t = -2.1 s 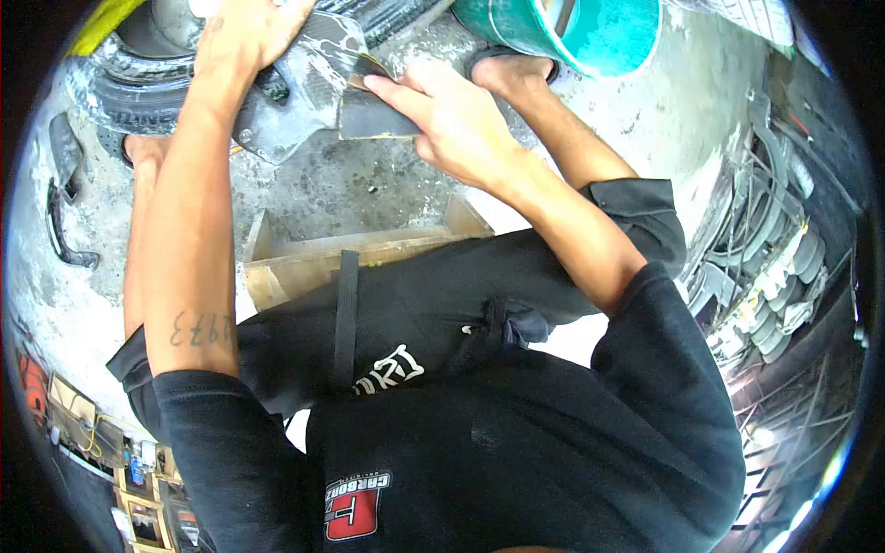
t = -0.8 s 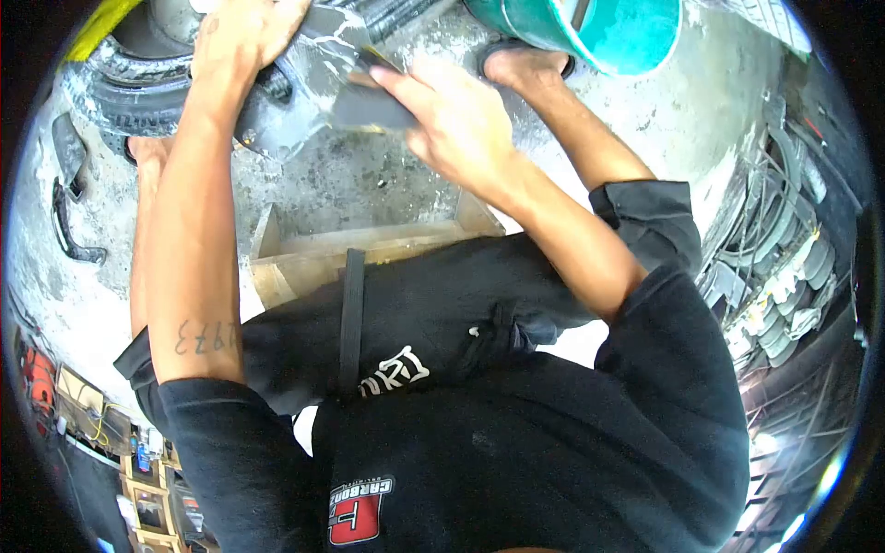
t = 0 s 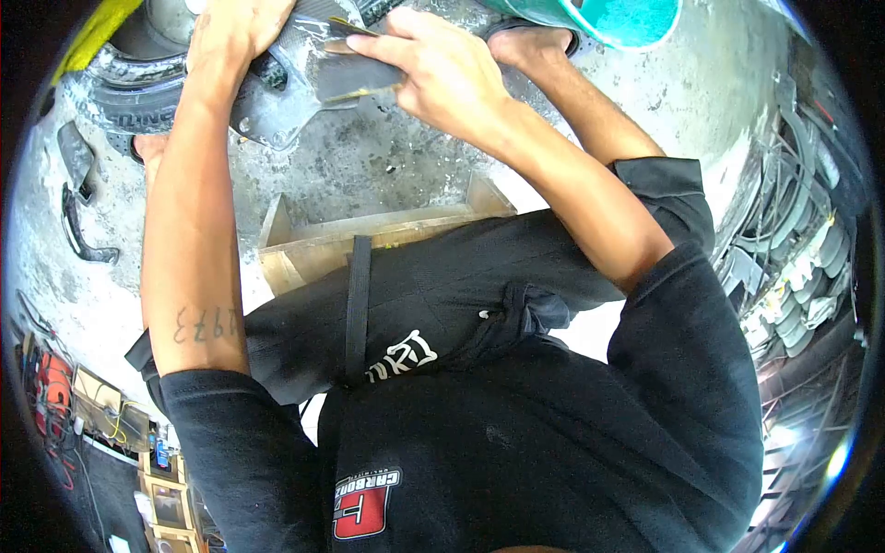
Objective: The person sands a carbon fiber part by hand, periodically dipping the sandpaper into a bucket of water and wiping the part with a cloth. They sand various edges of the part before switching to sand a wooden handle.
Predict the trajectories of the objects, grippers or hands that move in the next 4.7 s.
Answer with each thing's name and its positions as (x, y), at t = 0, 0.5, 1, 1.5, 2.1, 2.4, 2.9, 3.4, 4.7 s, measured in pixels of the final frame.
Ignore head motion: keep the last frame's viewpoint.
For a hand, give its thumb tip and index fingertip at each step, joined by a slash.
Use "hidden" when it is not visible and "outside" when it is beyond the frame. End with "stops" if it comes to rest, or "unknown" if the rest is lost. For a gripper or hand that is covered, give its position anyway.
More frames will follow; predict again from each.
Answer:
folded dark sandpaper: (357, 69) (369, 75) (384, 51) (407, 19) (353, 53) (337, 51) (359, 64) (346, 15) (353, 65)
right hand: (407, 69)/(350, 38) (411, 88)/(367, 52) (444, 51)/(352, 24) (454, 13)/outside (396, 62)/(369, 46) (392, 59)/(347, 33) (392, 73)/(361, 48) (393, 22)/outside (404, 67)/(383, 45)

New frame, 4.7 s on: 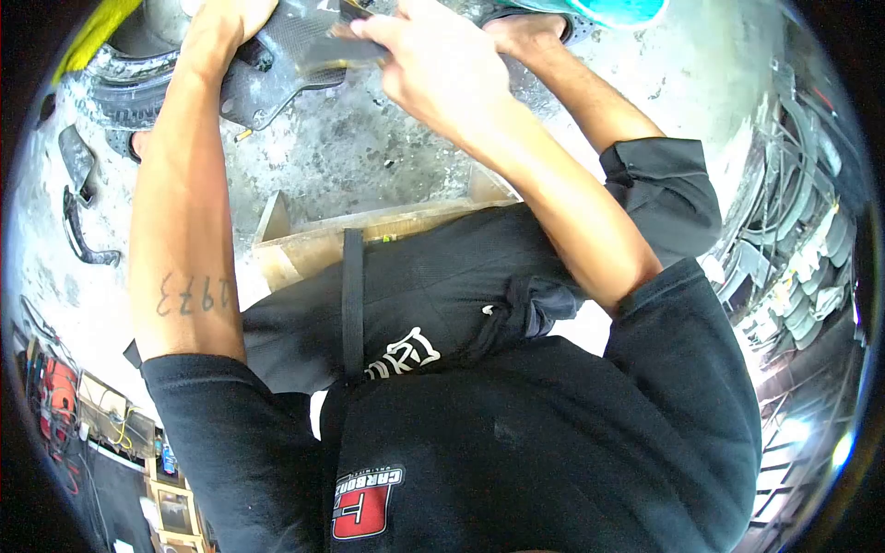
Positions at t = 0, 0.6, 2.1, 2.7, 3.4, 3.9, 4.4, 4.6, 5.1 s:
carbon fiber plate with slot and holes: (283, 55) (292, 52) (246, 58) (275, 63) (294, 61) (303, 43) (310, 48) (308, 51) (265, 47)
folded dark sandpaper: (340, 47) (332, 61) hidden (345, 56) (324, 42) (361, 32) (342, 25) (321, 15) (432, 94)
left hand: outside/(242, 1) outside outside outside/(244, 0) outside outside outside outside outside
right hand: (391, 47)/(370, 27) (364, 83)/(350, 48) (473, 9)/outside (367, 62)/(366, 49) (369, 55)/(344, 31) (368, 38)/(350, 21) (364, 40)/(358, 25) (335, 29)/(339, 15) (422, 97)/(375, 39)

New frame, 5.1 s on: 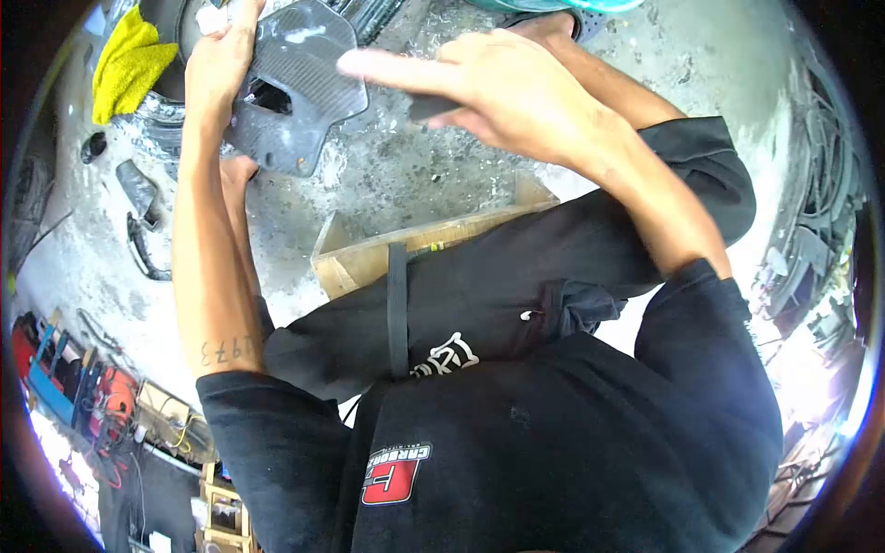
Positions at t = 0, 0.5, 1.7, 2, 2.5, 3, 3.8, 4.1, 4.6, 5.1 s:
carbon fiber plate with slot and holes: (299, 86) (271, 122) (315, 123) (313, 118) (325, 125) (310, 152) (259, 175) (276, 183) (292, 178) (218, 160)
folded dark sandpaper: (434, 106) hidden outside outside outside (472, 140) (540, 193) (550, 168) (507, 184) (555, 252)
left hand: (256, 1)/(236, 38) (299, 7)/(311, 19) (341, 34)/(332, 58) (339, 38)/(346, 61) (350, 41)/(346, 61) (331, 58)/(310, 95) outside/(190, 62) outside/(186, 60) outside/(204, 32) outside/(178, 27)
right hand: (429, 110)/(374, 69) outside outside outside outside (480, 150)/(393, 110) (552, 212)/(490, 173) (556, 192)/(490, 137) (518, 191)/(408, 151) (565, 257)/(474, 238)

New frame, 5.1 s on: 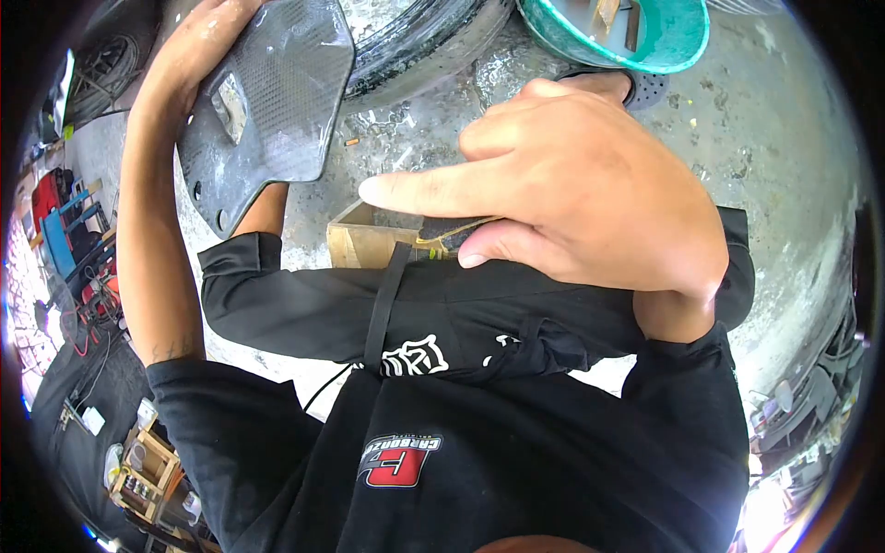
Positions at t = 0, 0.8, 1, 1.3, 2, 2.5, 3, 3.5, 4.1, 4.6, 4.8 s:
carbon fiber plate with slot and holes: (270, 108) (209, 96) (215, 95) (307, 113) (314, 103) (283, 84) (317, 103) (318, 130) (313, 135) (325, 120) (346, 109)
folded dark sandpaper: (454, 231) (472, 193) (473, 191) (466, 175) (461, 173) (476, 181) (485, 172) (485, 157) (481, 161) (484, 142) (489, 123)
left hand: outside/(270, 7) (331, 5)/(301, 66) (331, 7)/(304, 69) outside/(334, 22) outside/(280, 24) outside (316, 2)/(315, 29) outside/(288, 14) outside/(281, 10) outside/(284, 24) outside/(314, 16)
right hand: (475, 248)/(376, 188) (490, 230)/(409, 148) (488, 225)/(402, 144) (485, 208)/(379, 89) (475, 181)/(399, 128) (485, 202)/(423, 154) (490, 196)/(425, 142) (490, 180)/(446, 122) (485, 187)/(444, 126) (482, 170)/(448, 110) (486, 150)/(457, 92)

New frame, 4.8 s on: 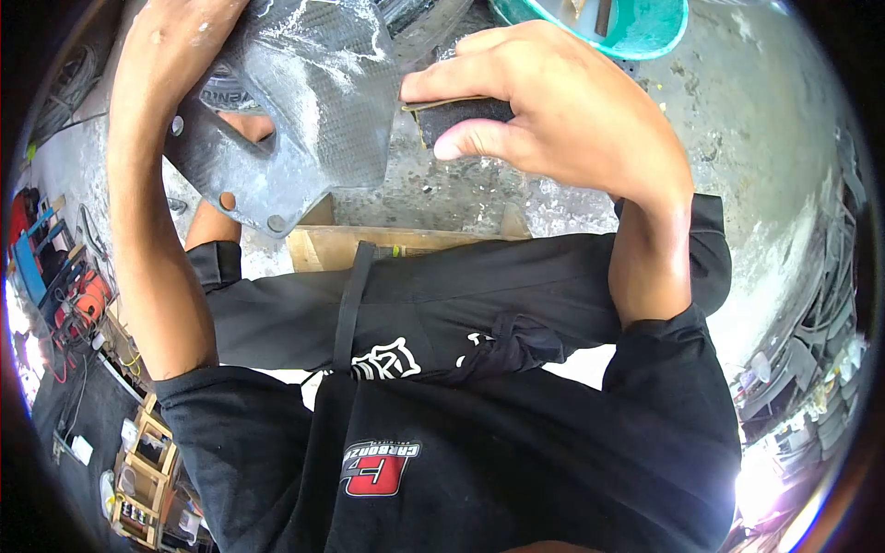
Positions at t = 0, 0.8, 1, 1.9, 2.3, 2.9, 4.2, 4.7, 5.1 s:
carbon fiber plate with slot and holes: (293, 108) (346, 62) (353, 66) (360, 66) (360, 68) (355, 66) (361, 64) (350, 62) (349, 60)
folded dark sandpaper: (454, 116) outside (572, 5) (409, 79) (389, 60) (395, 69) (391, 47) (396, 47) (398, 64)
left hand: outside/(258, 5) (328, 12)/(280, 28) (337, 11)/(293, 25) (347, 13)/(292, 17) (351, 14)/(292, 18) (346, 8)/(297, 19) (353, 8)/(303, 18) (343, 7)/(298, 19) (342, 6)/(299, 24)
right hand: (451, 146)/(418, 82) outside outside (436, 98)/(397, 61) (415, 80)/(380, 47) (415, 89)/(387, 52) (404, 67)/(400, 53) (413, 67)/(404, 51) (410, 76)/(401, 60)

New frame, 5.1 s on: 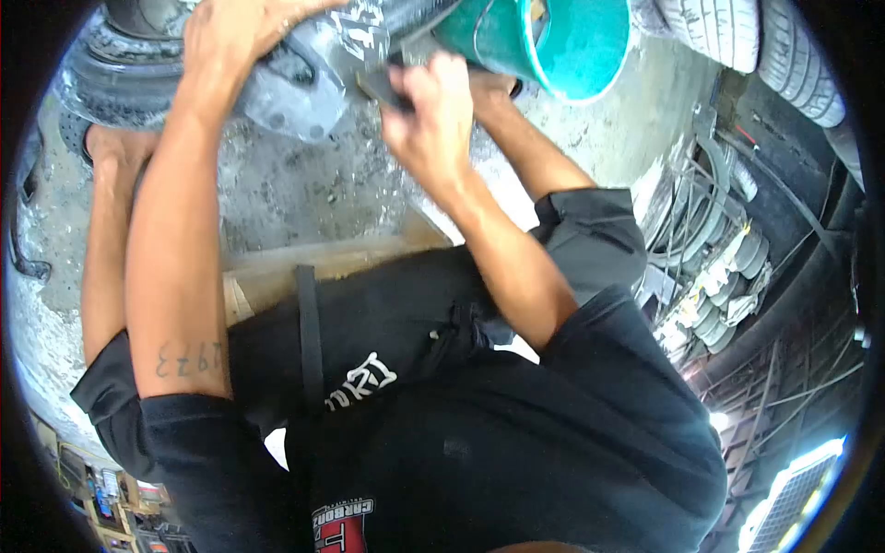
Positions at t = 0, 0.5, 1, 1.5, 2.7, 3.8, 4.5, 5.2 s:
carbon fiber plate with slot and holes: (321, 64) (321, 66) (313, 69) (304, 63) (304, 182) (359, 180) (363, 195) (411, 201)
folded dark sandpaper: (384, 83) (377, 71) (357, 50) (473, 44) (536, 177) (517, 170) (522, 170) (515, 237)
left hand: outside outside outside outside (458, 71)/(299, 54) (522, 77)/(383, 77) (502, 90)/(376, 88) (508, 98)/(410, 38)
right hand: (393, 98)/(396, 82) (388, 104)/(391, 80) (371, 81)/(376, 60) (457, 55)/(467, 24) (504, 175)/(568, 128) (492, 186)/(529, 122) (495, 185)/(539, 119) (512, 223)/(517, 196)

